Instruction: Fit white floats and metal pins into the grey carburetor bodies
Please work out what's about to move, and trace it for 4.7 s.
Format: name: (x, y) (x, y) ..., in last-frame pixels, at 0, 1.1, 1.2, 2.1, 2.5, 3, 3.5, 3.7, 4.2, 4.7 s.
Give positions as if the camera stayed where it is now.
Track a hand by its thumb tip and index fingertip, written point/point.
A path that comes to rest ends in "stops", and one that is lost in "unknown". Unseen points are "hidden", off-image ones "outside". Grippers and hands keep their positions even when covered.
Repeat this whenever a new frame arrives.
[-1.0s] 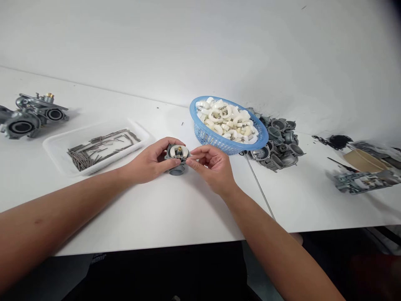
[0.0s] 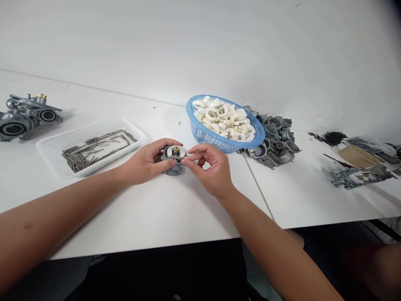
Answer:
thin metal pin: (183, 159) (180, 161) (180, 161) (184, 182) (175, 187) (175, 187) (189, 173) (194, 170) (188, 159) (182, 158)
right hand: (183, 161)/(188, 154) (179, 161)/(187, 153) (179, 162)/(188, 154) (184, 171)/(195, 165) (176, 190)/(180, 184) (185, 187)/(180, 191) (200, 176)/(195, 179) (202, 175)/(198, 176) (194, 159)/(188, 161) (190, 159)/(181, 159)

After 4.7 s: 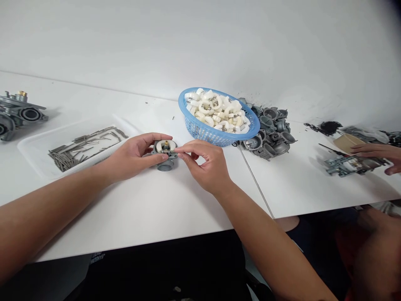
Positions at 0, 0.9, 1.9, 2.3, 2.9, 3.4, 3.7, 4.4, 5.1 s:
right hand: (182, 153)/(173, 153) (180, 156)/(182, 145) (179, 158)/(175, 154) (177, 158)/(176, 148) (178, 158)/(177, 151) (177, 157)/(178, 149) (176, 156)/(182, 148) (178, 156)/(176, 153) (179, 155)/(176, 154)

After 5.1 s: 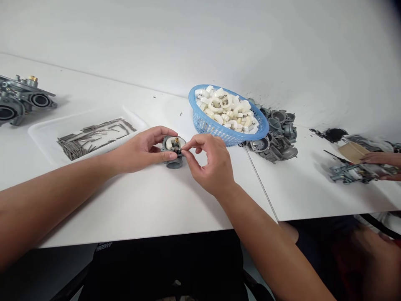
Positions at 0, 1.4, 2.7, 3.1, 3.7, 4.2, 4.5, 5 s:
grey carburetor body with white float: (174, 151) (195, 161) (331, 175) (328, 169) stops
left hand: (178, 154)/(178, 138) (179, 167)/(182, 144) (177, 167)/(178, 150) (176, 161)/(183, 147) (121, 128)/(118, 122) (123, 130)/(118, 124) (125, 113)/(134, 115) (166, 135)/(166, 138)
right hand: (190, 151)/(188, 149) (187, 179)/(196, 158) (310, 172)/(325, 174) (302, 173)/(334, 176) (180, 212)/(169, 217) (141, 180)/(127, 162) (147, 166)/(143, 148) (163, 135)/(160, 138)

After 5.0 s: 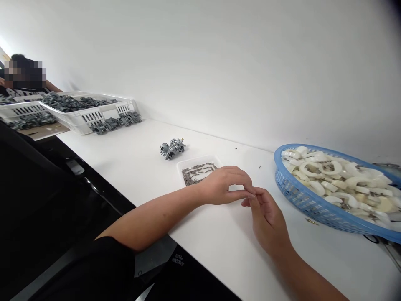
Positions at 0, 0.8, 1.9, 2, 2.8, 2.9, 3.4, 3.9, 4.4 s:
grey carburetor body: (168, 151) (168, 151) (247, 177) (262, 186) (258, 195) (260, 195) (258, 198) (253, 198) (255, 202)
small metal pin: (253, 194) (240, 194) (258, 185) (262, 185) (264, 184) (264, 184) (264, 184) (267, 194) (263, 190)
left hand: (254, 194)/(253, 196) (177, 133)/(168, 131) (257, 193)/(238, 158) (273, 208)/(253, 167) (259, 196)/(251, 184) (259, 196)/(255, 188) (264, 209)/(248, 208) (254, 208)/(238, 205) (255, 211)/(247, 210)
right hand: (250, 192)/(244, 192) (246, 195)/(240, 206) (264, 185)/(252, 188) (264, 185)/(253, 189) (265, 190)/(265, 194) (270, 189)/(267, 193) (270, 186)/(262, 188) (268, 197)/(264, 200) (270, 184)/(259, 197)

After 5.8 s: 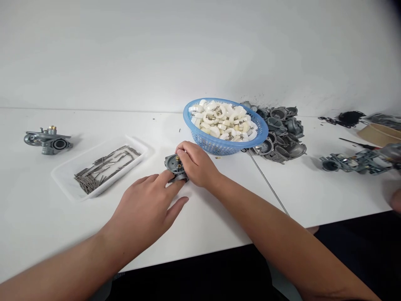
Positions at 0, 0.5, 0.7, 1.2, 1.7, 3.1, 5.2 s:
grey carburetor body: (176, 168) (178, 170) (178, 170) (174, 176) (176, 177) (174, 176) hidden
white plastic float: hidden hidden hidden (225, 131) (236, 110) (175, 158) hidden
left hand: (183, 194)/(179, 187) (176, 173)/(167, 162) (183, 183)/(177, 155) (170, 186)/(179, 163) (177, 186)/(181, 164) (190, 187)/(183, 151) unknown
right hand: (179, 150)/(179, 159) (180, 145)/(180, 154) (187, 139)/(185, 142) (227, 140)/(227, 140) (236, 114)/(226, 106) (180, 157)/(181, 156) (275, 113)/(272, 112)

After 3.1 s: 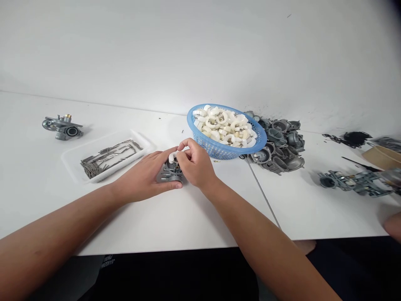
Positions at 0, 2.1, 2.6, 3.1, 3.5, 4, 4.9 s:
white plastic float: (175, 156) hidden (344, 227) stops
white plastic float: hidden hidden (244, 135) (246, 134) (260, 130) (169, 158) (169, 153)
right hand: (179, 155)/(180, 154) (273, 124)/(272, 122) (240, 135)/(245, 138) (242, 135)/(244, 138) (254, 125)/(252, 126) (176, 169)/(177, 174) (179, 157)/(177, 163)

